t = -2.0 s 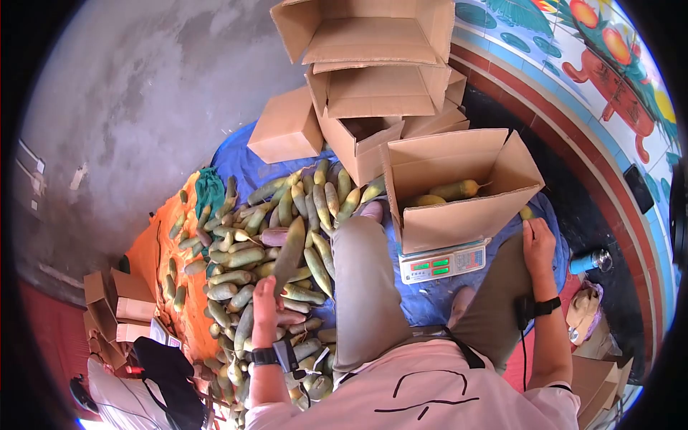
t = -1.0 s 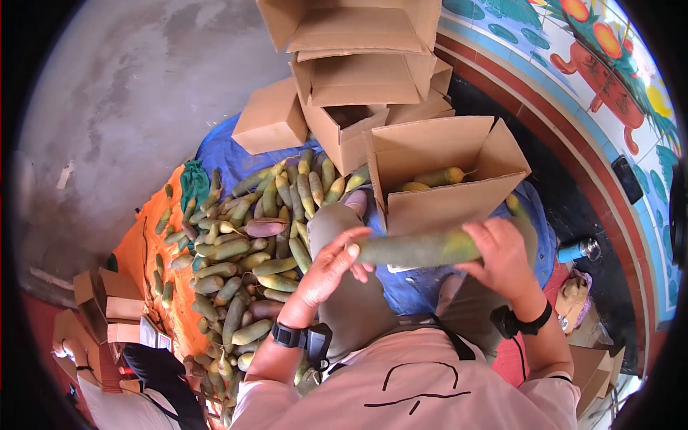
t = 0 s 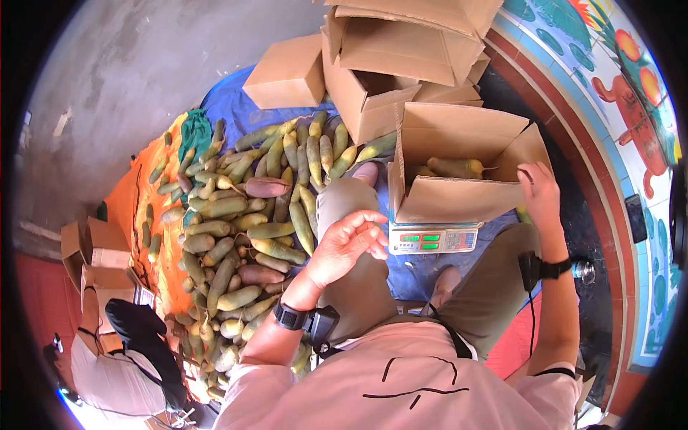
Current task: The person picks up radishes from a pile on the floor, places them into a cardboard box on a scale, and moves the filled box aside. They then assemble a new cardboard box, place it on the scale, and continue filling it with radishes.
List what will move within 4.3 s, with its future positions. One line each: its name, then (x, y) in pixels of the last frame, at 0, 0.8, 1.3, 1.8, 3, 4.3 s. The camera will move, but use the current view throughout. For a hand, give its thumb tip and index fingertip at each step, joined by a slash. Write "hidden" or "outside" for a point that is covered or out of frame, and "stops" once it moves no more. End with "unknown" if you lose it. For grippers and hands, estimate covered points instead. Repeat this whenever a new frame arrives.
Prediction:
tapered yellow-green radish: (308, 202) (308, 202) (308, 202) (320, 204) (331, 239) (514, 162)
left hand: (375, 230)/(386, 221) (279, 251)/(285, 251) (306, 273)/(308, 277) (335, 228)/(331, 220) (325, 269)/(313, 272) (445, 142)/(440, 151)
right hand: (522, 176)/(522, 170) (535, 219)/(535, 215) (534, 219)/(535, 214) (531, 215)/(531, 213) (533, 217)/(533, 217) (540, 221)/(541, 222)

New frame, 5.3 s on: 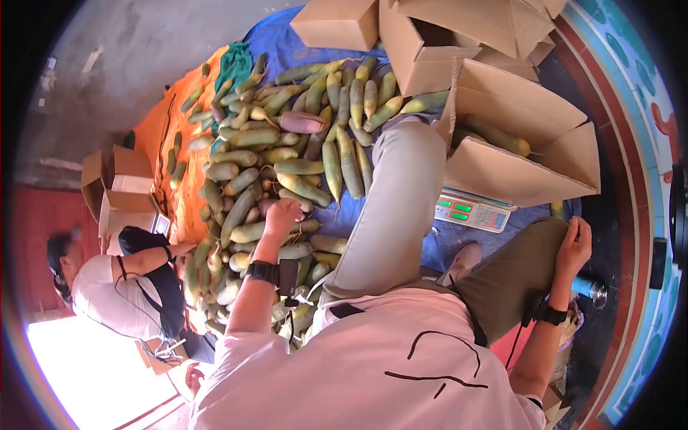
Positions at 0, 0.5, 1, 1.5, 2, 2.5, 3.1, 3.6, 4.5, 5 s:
large gray-green radish: (294, 252) (294, 252) (294, 252) (283, 254) (272, 256) (269, 213) (491, 82) hidden hidden hidden
left hand: (297, 204)/(301, 207) (301, 234)/(297, 235) (258, 237)/(247, 227) (309, 258)/(304, 240) (297, 252)/(298, 241) (255, 211)/(239, 198) (444, 30)/(431, 29) (512, 113)/(504, 110) (427, 115)/(421, 102) (426, 119)/(424, 107)
right hand: (576, 221)/(576, 219) (576, 221)/(576, 218) (577, 223)/(578, 221) (575, 220)/(576, 217) (577, 225)/(577, 223) (576, 219)/(576, 219) (581, 227)/(582, 229) (584, 233)/(585, 234) (582, 229)/(581, 231) (579, 224)/(579, 226)

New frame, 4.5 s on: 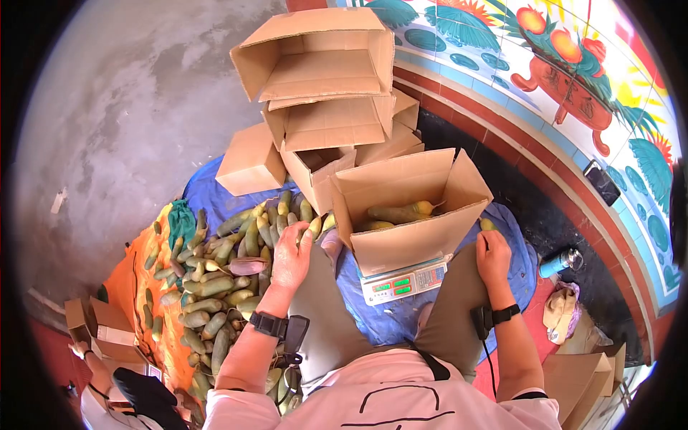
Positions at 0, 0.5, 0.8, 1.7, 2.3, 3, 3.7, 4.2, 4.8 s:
stout olive-green radish: hidden hidden hidden hidden hidden (306, 265) (308, 261) (310, 263) (281, 219)
left hand: (309, 234)/(305, 226) (309, 237)/(307, 229) (312, 237)/(310, 228) (315, 243)/(316, 235) (293, 257)/(296, 250) (290, 319)/(287, 317) (313, 280)/(298, 270) (316, 279)/(299, 278) (267, 236)/(275, 230)
right hand: (482, 236)/(483, 238) (477, 235)/(478, 237) (477, 235)/(479, 236) (477, 233)/(478, 233) (480, 234)/(480, 232) (490, 235)/(488, 234) (483, 233)/(483, 234) (471, 230)/(471, 231) (466, 229)/(467, 230)

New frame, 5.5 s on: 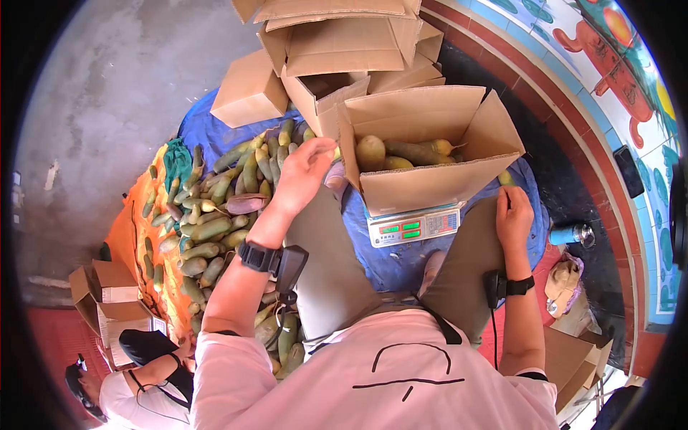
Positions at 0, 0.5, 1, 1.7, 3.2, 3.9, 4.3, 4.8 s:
left hand: (331, 154)/(334, 144) (300, 162)/(306, 159) (296, 159)/(306, 160) (289, 161)/(302, 161) (281, 189)/(299, 187) (282, 251)/(298, 248) (286, 249)/(300, 246) (294, 239)/(307, 238)

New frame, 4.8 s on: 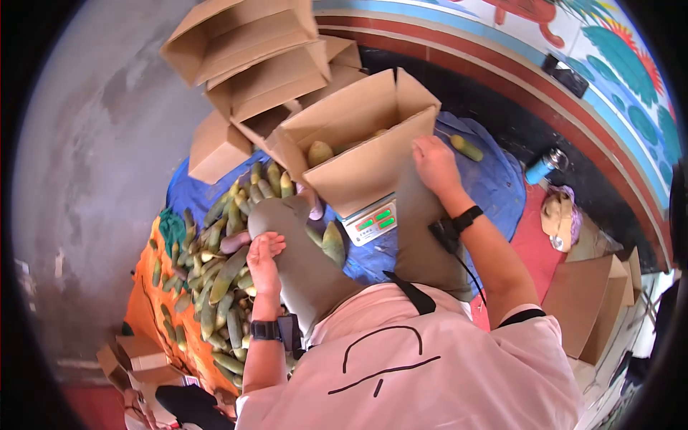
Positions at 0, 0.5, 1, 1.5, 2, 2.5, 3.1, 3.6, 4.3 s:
long thick yellow-green radish: hidden hidden hidden hidden hidden hidden (300, 301) (306, 303) (270, 314)
left hand: (261, 237)/(274, 236) (266, 221)/(280, 222) (262, 224)/(278, 223) (247, 239)/(261, 237) (230, 254)/(241, 251) (303, 274)/(310, 274) (269, 275)/(259, 270) (280, 285)/(268, 279) (286, 309)/(274, 311)
right hand: (416, 148)/(417, 145) (455, 150)/(455, 146) (467, 164)/(467, 163) (464, 167)/(464, 166) (478, 171)/(478, 169) (487, 179)/(491, 176) (475, 179)/(480, 178) (467, 184)/(470, 181) (470, 183)/(472, 182)

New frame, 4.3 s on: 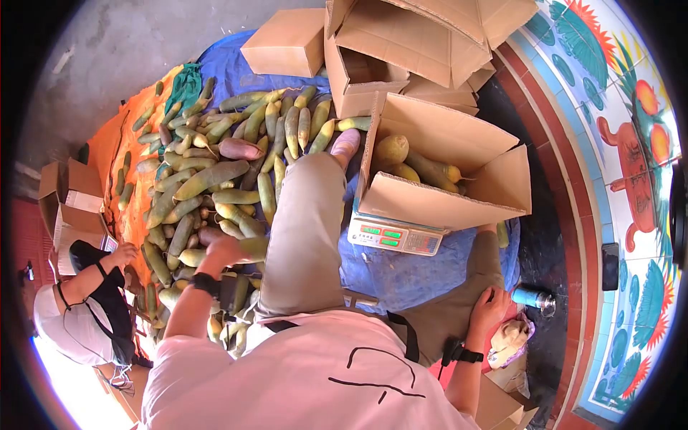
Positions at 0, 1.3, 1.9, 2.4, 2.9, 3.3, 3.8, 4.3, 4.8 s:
long thick yellow-green radish: (228, 253) (432, 174) stops
left hand: (249, 263)/(234, 254) (409, 149)/(403, 144) (309, 150)/(305, 143) (304, 152)/(301, 147) (308, 153)/(302, 146) (324, 156)/(318, 149) (335, 162)/(328, 157) (333, 150)/(332, 141) (391, 152)/(386, 118)
right hand: (491, 290)/(493, 289) (494, 296)/(495, 296) (492, 295)/(493, 295) (491, 294)/(492, 294) (492, 293)/(493, 293) (494, 294)/(495, 294) (495, 292)/(497, 292) (495, 291)/(497, 292) (528, 253)/(527, 253)

